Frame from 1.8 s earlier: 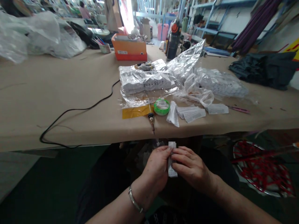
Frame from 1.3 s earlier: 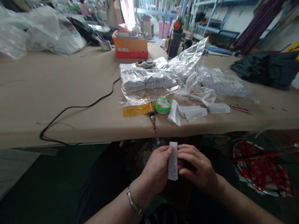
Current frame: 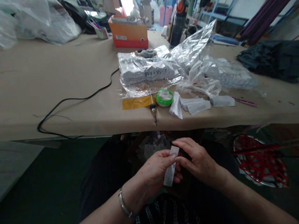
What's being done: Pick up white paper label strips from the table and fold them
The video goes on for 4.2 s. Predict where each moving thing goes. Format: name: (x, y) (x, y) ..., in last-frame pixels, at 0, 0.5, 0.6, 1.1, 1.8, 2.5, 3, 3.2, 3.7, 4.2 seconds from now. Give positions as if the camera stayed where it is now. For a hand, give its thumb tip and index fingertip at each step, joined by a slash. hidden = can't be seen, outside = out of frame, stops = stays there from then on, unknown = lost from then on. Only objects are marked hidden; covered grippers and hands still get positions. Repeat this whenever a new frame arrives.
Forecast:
white paper label strips: (171, 167) (167, 166) (166, 164) (160, 145) (156, 132) (156, 129) hidden hidden hidden hidden
white paper label strip: hidden hidden hidden hidden hidden hidden hidden (177, 109) (179, 140) (177, 145)
left hand: (182, 156)/(182, 162) (176, 151)/(177, 158) (175, 150)/(176, 156) (167, 147)/(169, 151) (155, 131)/(158, 135) (153, 127)/(157, 131) (151, 139)/(153, 132) (156, 142)/(158, 140) (181, 130)/(183, 133) (180, 135)/(181, 137)
right hand: (177, 159)/(172, 145) (175, 152)/(173, 143) (173, 149)/(174, 147) (161, 143)/(164, 145) (157, 132)/(160, 134) (158, 126)/(159, 129) (181, 126)/(180, 117) (184, 122)/(180, 116) (188, 147)/(181, 144) (201, 120)/(197, 118)

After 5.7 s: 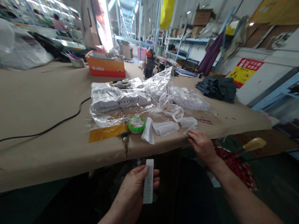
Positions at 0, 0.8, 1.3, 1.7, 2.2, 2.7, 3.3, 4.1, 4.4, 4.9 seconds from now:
white paper label strip: (149, 181) (142, 187) (141, 190) (145, 203) (138, 216) (136, 222) (131, 218) (127, 191) (124, 188) (127, 170)
left hand: (151, 168)/(151, 167) (149, 172)/(148, 172) (147, 172)/(149, 175) (151, 183)/(156, 188) (148, 197)/(150, 204) (150, 199)/(151, 203) (143, 192)/(144, 200) (132, 187)/(137, 176) (129, 186)/(134, 175) (125, 170)/(129, 174)
right hand: (188, 139)/(186, 134) (148, 197)/(142, 198) (148, 199)/(144, 190) (148, 180)/(152, 182) (145, 198)/(142, 179) (143, 203)/(139, 187) (140, 194)/(137, 180) (128, 187)/(130, 191) (126, 183)/(130, 188) (130, 166)/(131, 170)

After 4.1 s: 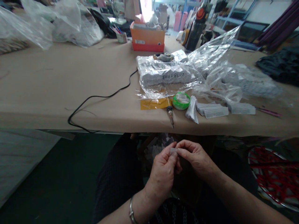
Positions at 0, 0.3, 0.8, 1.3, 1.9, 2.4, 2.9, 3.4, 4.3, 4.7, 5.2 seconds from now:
white paper label strip: (173, 153) (171, 150) (173, 136) (173, 132) (173, 132) hidden hidden hidden hidden hidden hidden
white paper label strip: hidden hidden hidden hidden hidden hidden (193, 110) (197, 142) (197, 150) (197, 150) (192, 152)
left hand: (178, 151)/(179, 144) (176, 149)/(177, 143) (172, 136)/(174, 140) (171, 131)/(174, 134) (171, 131)/(174, 134) (164, 140)/(166, 136) (177, 147)/(179, 150) (198, 132)/(201, 135) (204, 139)/(204, 141) (205, 140)/(204, 143) (196, 141)/(196, 143)
right hand: (176, 150)/(176, 153) (174, 146)/(176, 151) (176, 134)/(177, 138) (177, 130)/(177, 133) (175, 131)/(176, 133) (185, 106)/(182, 99) (198, 128)/(196, 118) (206, 151)/(200, 149) (207, 153)/(200, 153) (200, 158)/(194, 158) (230, 123)/(236, 111)

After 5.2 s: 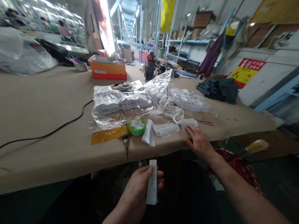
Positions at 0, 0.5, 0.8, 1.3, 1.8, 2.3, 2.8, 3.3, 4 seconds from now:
white paper label strip: (152, 182) (153, 184) (147, 187) (146, 189) (150, 200) (148, 214) (149, 220) (144, 215) (135, 214)
white paper label strip: hidden (171, 160) (147, 185) hidden hidden hidden hidden hidden hidden
left hand: (156, 167)/(156, 169) (156, 168)/(158, 171) (152, 170)/(152, 173) (150, 170)/(151, 176) (154, 181)/(159, 187) (155, 195)/(158, 202) (159, 204)/(161, 215) (154, 197)/(155, 215) (144, 194)/(146, 205)
right hand: (183, 139)/(186, 128) (175, 167)/(171, 166) (152, 193)/(146, 195) (151, 197)/(145, 199) (154, 178)/(157, 179) (152, 188)/(155, 189) (162, 214)/(148, 201) (152, 202)/(145, 181) (143, 189)/(144, 184)

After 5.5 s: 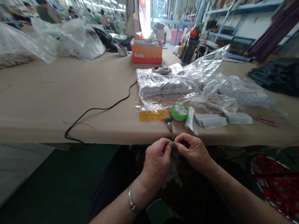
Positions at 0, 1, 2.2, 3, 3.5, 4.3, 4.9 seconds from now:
white paper label strip: hidden hidden (213, 127) (197, 166) hidden hidden hidden
white paper label strip: hidden hidden hidden hidden hidden (239, 135) (190, 169)
left hand: (172, 144)/(174, 148) (168, 152)/(169, 147) (197, 153)/(197, 152) (202, 154)/(201, 156) (199, 154)/(199, 155) (197, 157)/(198, 157) (194, 156)/(191, 158)
right hand: (175, 144)/(177, 147) (193, 146)/(192, 142) (215, 137)/(212, 129) (201, 173)/(196, 174) (215, 155)/(215, 141) (238, 145)/(233, 143) (194, 181)/(188, 181)

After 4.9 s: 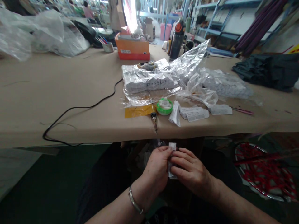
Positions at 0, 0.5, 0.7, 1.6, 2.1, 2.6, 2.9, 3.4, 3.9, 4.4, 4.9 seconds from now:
white paper label strip: (172, 161) (173, 166) (176, 170) (175, 180) (167, 173) (161, 171) (161, 155) (157, 141) (156, 138) (156, 137) hidden
left hand: (176, 147)/(174, 150) (177, 151)/(180, 153) (181, 156)/(184, 160) (185, 169)/(186, 179) (180, 165)/(179, 170) (171, 157)/(172, 164) (167, 155)/(168, 163) (156, 141)/(158, 145) (155, 138)/(157, 142) (155, 137)/(157, 141) (155, 147)/(157, 146)
right hand: (176, 170)/(171, 171) (180, 158)/(180, 150) (177, 152)/(179, 154) (184, 173)/(172, 163) (173, 166)/(168, 149) (168, 154)/(168, 154) (163, 151)/(165, 154) (159, 141)/(160, 143) (160, 136)/(160, 139) (158, 136)/(160, 139) (182, 131)/(178, 122)

